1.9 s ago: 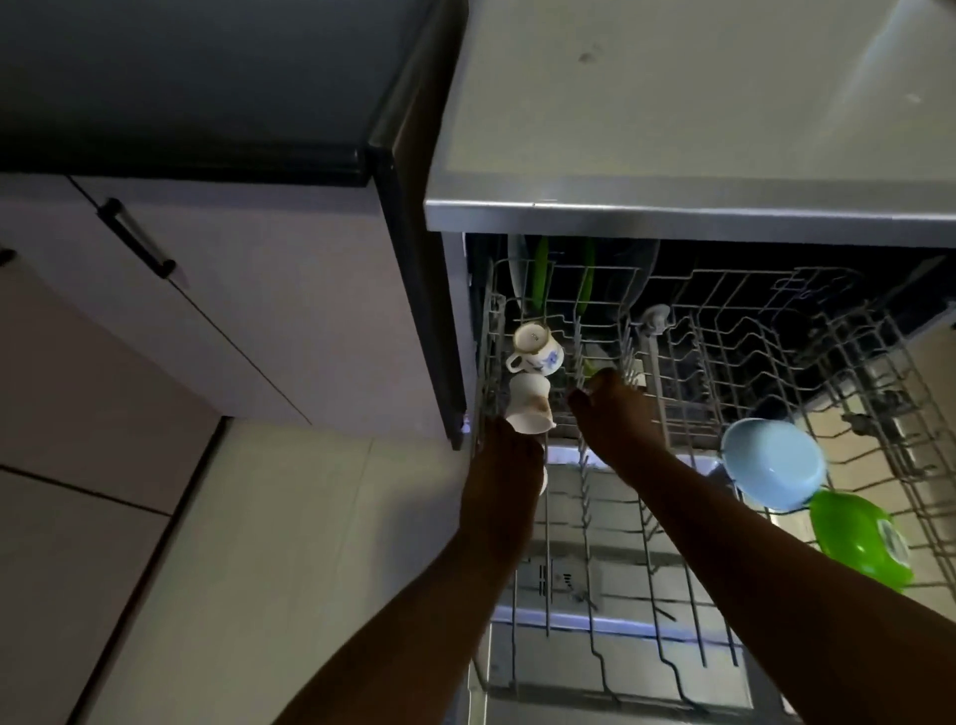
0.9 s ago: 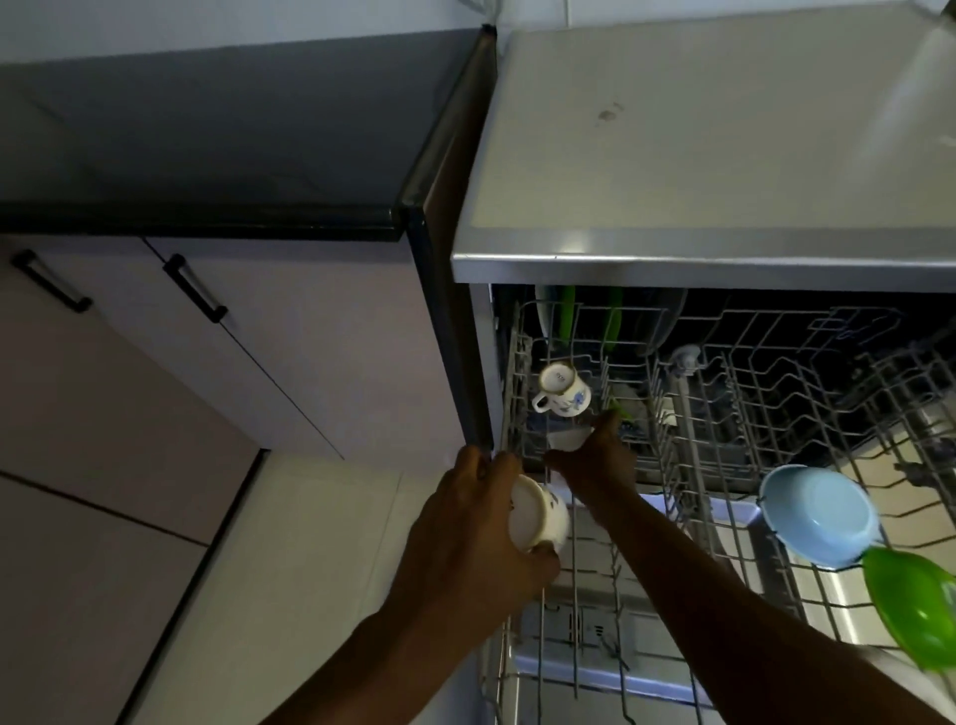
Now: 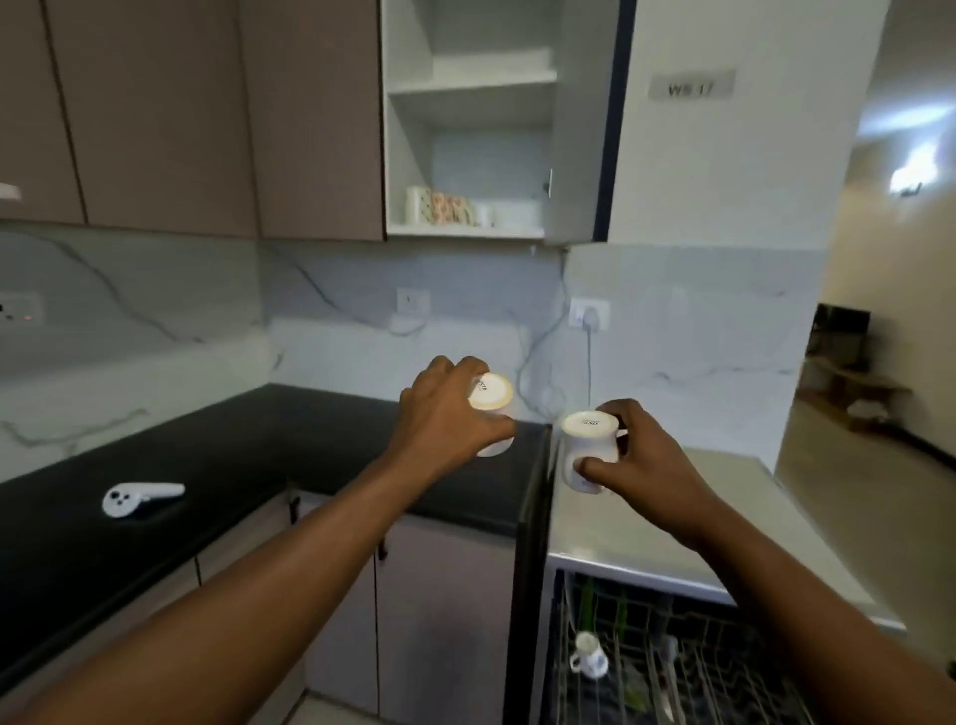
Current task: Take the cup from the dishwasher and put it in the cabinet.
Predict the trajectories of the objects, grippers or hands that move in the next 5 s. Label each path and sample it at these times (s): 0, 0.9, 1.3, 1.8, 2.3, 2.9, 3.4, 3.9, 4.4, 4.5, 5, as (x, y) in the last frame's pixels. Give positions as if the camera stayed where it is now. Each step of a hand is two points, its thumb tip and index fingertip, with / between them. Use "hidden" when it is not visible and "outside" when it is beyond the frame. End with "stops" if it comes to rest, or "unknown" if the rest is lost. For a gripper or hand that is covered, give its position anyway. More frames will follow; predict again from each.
white cup with blue flowers: (493, 411) (353, 220) (394, 196) (444, 212) (463, 226) stops
white cup with orange flowers: (589, 450) (409, 209) (443, 196) (469, 227) stops
left hand: (509, 424)/(489, 375) (367, 224)/(351, 204) (406, 194)/(393, 180) (455, 211)/(442, 198) (467, 223)/(462, 210) (430, 203)/(432, 191) (406, 263)/(409, 258) (434, 371)/(435, 369) (554, 598)/(541, 585) (567, 632)/(557, 617) (604, 684)/(607, 657)
right hand: (582, 466)/(594, 424) (424, 218)/(443, 193) (448, 199)/(463, 183) (467, 228)/(477, 215) (480, 199)/(485, 200) (455, 202)/(457, 199) (428, 271)/(430, 270) (486, 408)/(483, 404) (647, 653)/(648, 647) (663, 696)/(665, 695) outside

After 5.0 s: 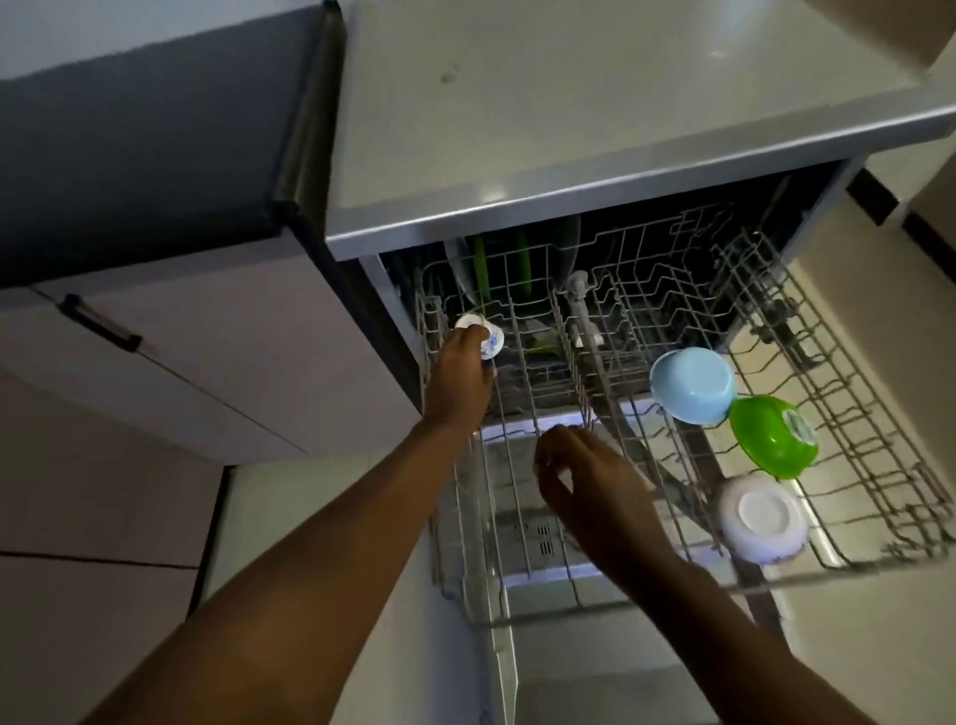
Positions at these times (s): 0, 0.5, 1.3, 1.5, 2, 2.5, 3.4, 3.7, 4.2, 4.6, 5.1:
white cup with blue flowers: (481, 336) (487, 339) (600, 491) (593, 473) hidden hidden hidden hidden hidden hidden hidden
white floral bowl: (762, 519) (762, 519) (756, 524) (785, 494) hidden hidden hidden hidden hidden outside outside
left hand: (485, 376)/(484, 340) (481, 360)/(477, 321) (621, 519)/(588, 425) (644, 508)/(615, 416) unknown
right hand: (541, 469)/(539, 464) (588, 479)/(582, 473) (787, 571)/(712, 484) (806, 569)/(748, 429) unknown

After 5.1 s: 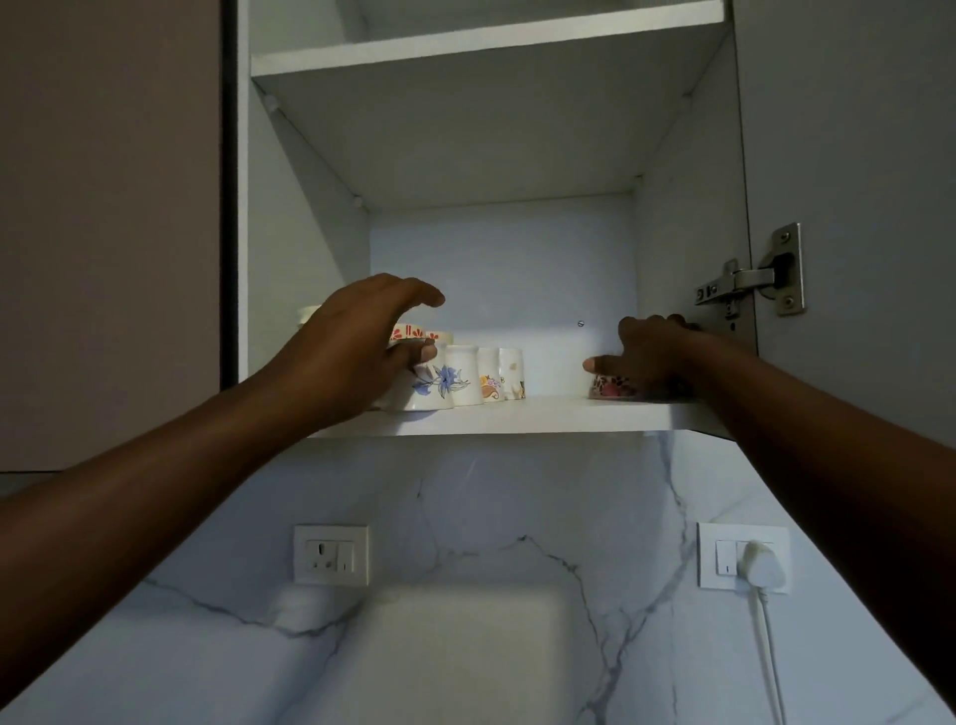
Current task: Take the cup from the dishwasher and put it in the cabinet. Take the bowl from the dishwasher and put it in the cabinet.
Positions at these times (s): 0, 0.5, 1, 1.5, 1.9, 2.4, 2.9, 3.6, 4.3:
left hand: (433, 340)/(443, 291) (393, 317)/(409, 260) unknown
right hand: (584, 360)/(628, 339) (511, 366)/(512, 333) unknown

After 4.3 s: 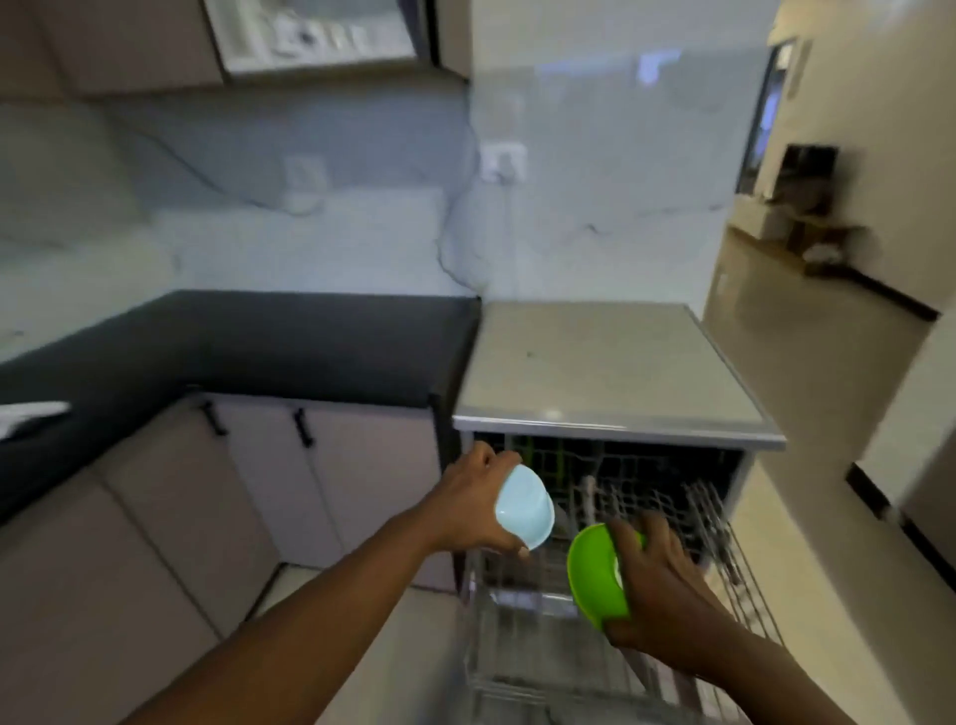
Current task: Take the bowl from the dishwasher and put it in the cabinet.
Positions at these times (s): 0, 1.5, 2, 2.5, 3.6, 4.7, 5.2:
white floral bowl: (429, 58) (429, 58) (429, 58) (429, 58) (415, 49) stops
light blue bowl: (523, 507) (225, 42) (316, 6) outside (366, 44) (362, 52) (370, 53)
green bowl: (600, 574) (303, 6) (376, 21) (377, 56) (405, 59) stops
left hand: (527, 554)/(520, 459) (226, 65)/(215, 1) (320, 22)/outside (310, 10)/outside (373, 55)/(371, 34) (365, 56)/(369, 56) (372, 56)/(376, 34)
right hand: (599, 636)/(605, 514) (297, 16)/outside (365, 26)/outside (355, 57)/(388, 23) (397, 41)/(400, 33) stops

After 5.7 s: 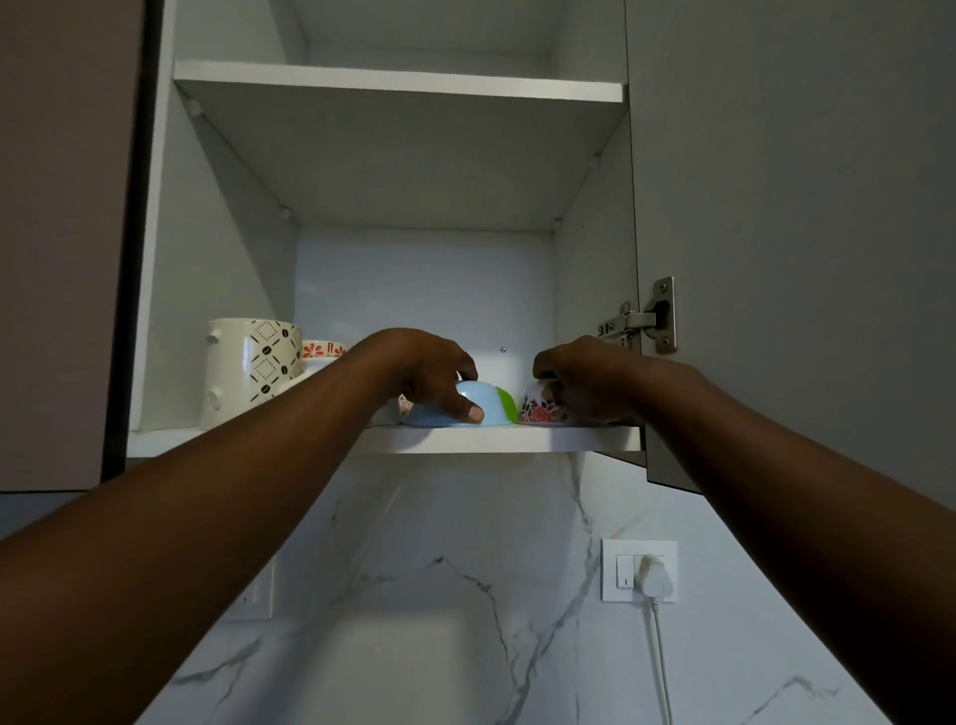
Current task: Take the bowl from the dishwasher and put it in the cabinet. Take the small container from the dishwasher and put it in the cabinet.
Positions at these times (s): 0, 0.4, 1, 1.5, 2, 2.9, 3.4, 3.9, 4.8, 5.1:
white floral bowl: (553, 405) (554, 405) (564, 404) (573, 403) stops
left hand: (487, 417)/(473, 383) (489, 404)/(470, 358) (361, 381)/(395, 359) unknown
right hand: (548, 381)/(543, 375) (542, 387)/(549, 373) (519, 401)/(508, 366) unknown

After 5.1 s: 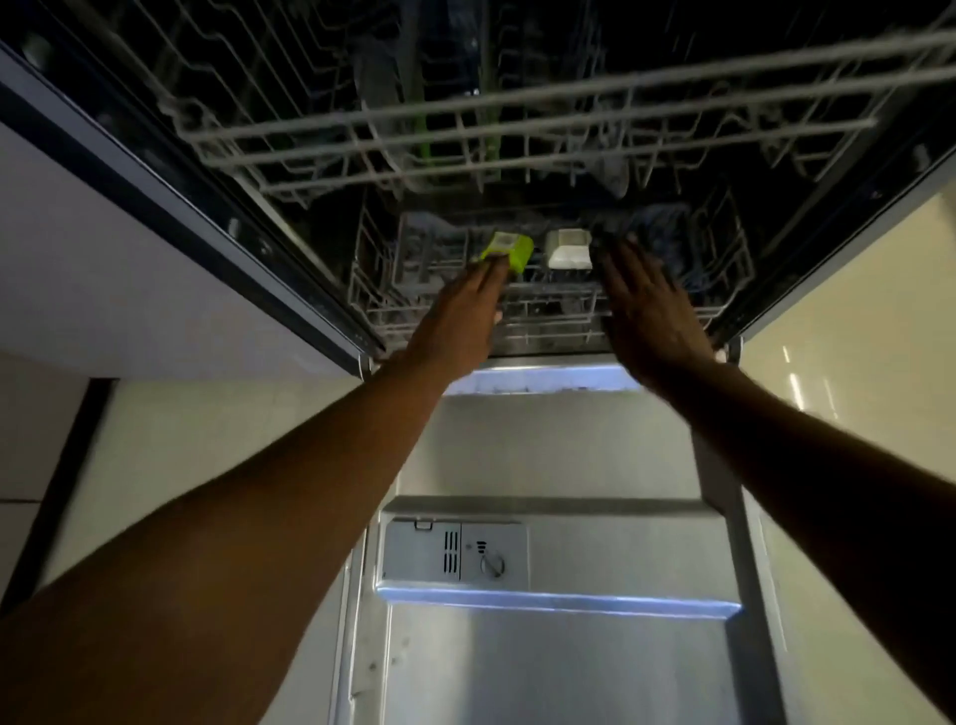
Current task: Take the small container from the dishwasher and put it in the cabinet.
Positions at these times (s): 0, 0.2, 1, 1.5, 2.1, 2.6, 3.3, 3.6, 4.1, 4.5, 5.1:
lower wire dishwasher rack: (545, 254) (549, 263) (565, 518) (548, 676) (548, 676) (548, 676) (548, 676) hidden hidden hidden hidden
small green square container: (508, 251) (508, 251) (508, 251) (508, 251) (523, 607) (525, 594) (134, 319) outside hidden hidden hidden
small white square container: (568, 248) (568, 248) (568, 248) (568, 248) (568, 248) (591, 603) (451, 357) outside hidden hidden hidden
left hand: (488, 311)/(496, 257) (502, 308)/(515, 281) outside/(537, 705) (527, 682)/(518, 657) (577, 723)/(503, 651) (545, 683)/(493, 614) unknown
right hand: (607, 313)/(605, 244) (596, 301)/(584, 273) outside (591, 691)/(605, 652) (579, 724)/(636, 683) (559, 664)/(622, 643) unknown

